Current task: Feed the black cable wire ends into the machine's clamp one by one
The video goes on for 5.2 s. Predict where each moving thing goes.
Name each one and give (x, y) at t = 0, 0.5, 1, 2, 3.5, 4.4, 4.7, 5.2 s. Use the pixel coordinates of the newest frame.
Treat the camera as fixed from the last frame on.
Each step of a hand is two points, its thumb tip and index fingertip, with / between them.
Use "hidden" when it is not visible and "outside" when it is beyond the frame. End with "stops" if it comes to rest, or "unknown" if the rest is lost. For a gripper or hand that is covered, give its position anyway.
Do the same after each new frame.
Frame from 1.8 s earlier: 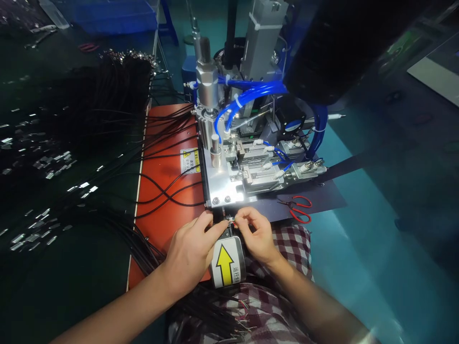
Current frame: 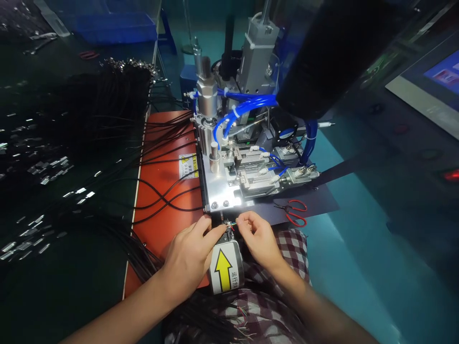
black cable with stripped wire ends: (219, 229) (219, 229) (220, 228) (220, 227) (201, 237) (180, 212) stops
black cable with stripped wire ends: hidden hidden hidden hidden hidden hidden (187, 294) (206, 267)
left hand: (216, 236)/(227, 227) (215, 235)/(226, 227) (216, 237)/(225, 226) (211, 235)/(225, 225) (189, 267)/(191, 239) (183, 238)/(185, 216) (173, 282)/(187, 281) (182, 277)/(186, 286)
right hand: (239, 220)/(239, 227) (229, 223)/(228, 226) (232, 217)/(235, 225) (237, 219)/(237, 229) (233, 223)/(236, 230) (257, 223)/(250, 229) (267, 228)/(262, 235) (256, 250)/(245, 238)

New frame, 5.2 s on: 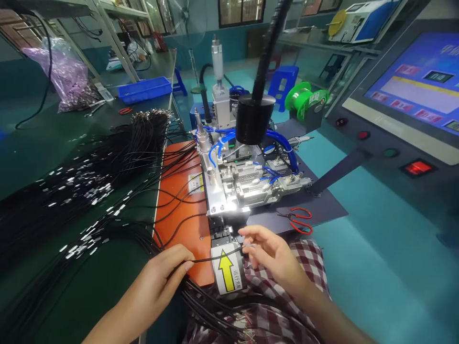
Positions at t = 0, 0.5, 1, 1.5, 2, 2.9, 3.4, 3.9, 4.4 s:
black cable with stripped wire ends: (209, 259) (234, 250) (229, 244) (228, 245) (229, 245) (228, 246) (229, 251) (231, 257) (231, 257)
left hand: (190, 265)/(194, 274) (245, 253)/(247, 260) (239, 244)/(241, 259) (242, 244)/(233, 253) (243, 245)/(238, 246) (239, 242)/(236, 245) (243, 253)/(242, 254) (237, 257)/(241, 262) (237, 257)/(240, 263)
right hand: (247, 244)/(240, 236) (249, 254)/(244, 245) (243, 239)/(245, 248) (251, 234)/(249, 242) (240, 240)/(242, 249) (237, 247)/(240, 259) (251, 243)/(250, 250) (249, 252)/(252, 260) (251, 255)/(253, 263)

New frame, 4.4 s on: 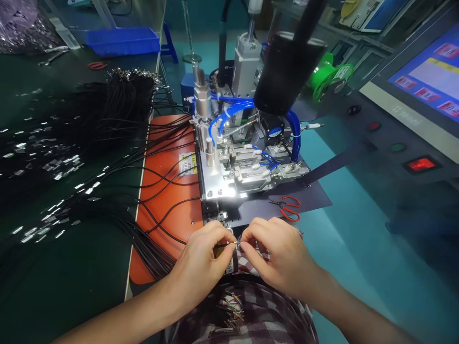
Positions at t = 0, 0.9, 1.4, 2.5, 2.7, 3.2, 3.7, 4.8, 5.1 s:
black cable with stripped wire ends: (225, 245) (226, 249) (224, 238) (220, 229) stops
left hand: (231, 244)/(235, 250) (232, 250)/(236, 258) (233, 237)/(232, 243) (234, 225)/(226, 234) (234, 225)/(226, 235) (233, 230)/(226, 238) (233, 228)/(226, 237) stops
right hand: (247, 242)/(250, 251) (246, 240)/(246, 244) (242, 229)/(245, 240) (233, 230)/(235, 233) (235, 226)/(235, 233) (237, 226)/(238, 234) (235, 226)/(236, 235) (232, 228)/(235, 232) (230, 228)/(233, 230)

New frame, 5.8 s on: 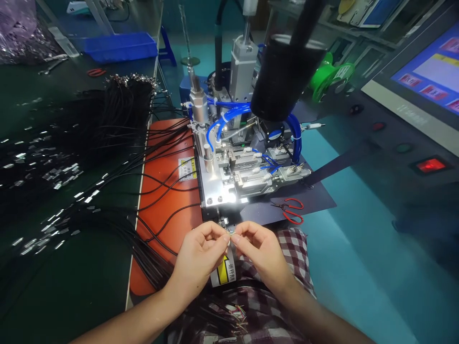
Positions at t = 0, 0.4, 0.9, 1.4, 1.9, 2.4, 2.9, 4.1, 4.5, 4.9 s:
black cable with stripped wire ends: (222, 237) (220, 238) (221, 237) (221, 239) (221, 235) (217, 223) stops
left hand: (234, 232)/(227, 243) (235, 232)/(227, 244) (234, 232)/(226, 244) (234, 238)/(227, 247) (230, 235)/(229, 239) (214, 231)/(226, 224) (212, 232)/(225, 221) stops
right hand: (230, 235)/(235, 240) (231, 235)/(235, 240) (235, 232)/(235, 237) (236, 231)/(237, 245) (234, 228)/(240, 238) (232, 216)/(236, 225) (232, 215)/(235, 223) stops

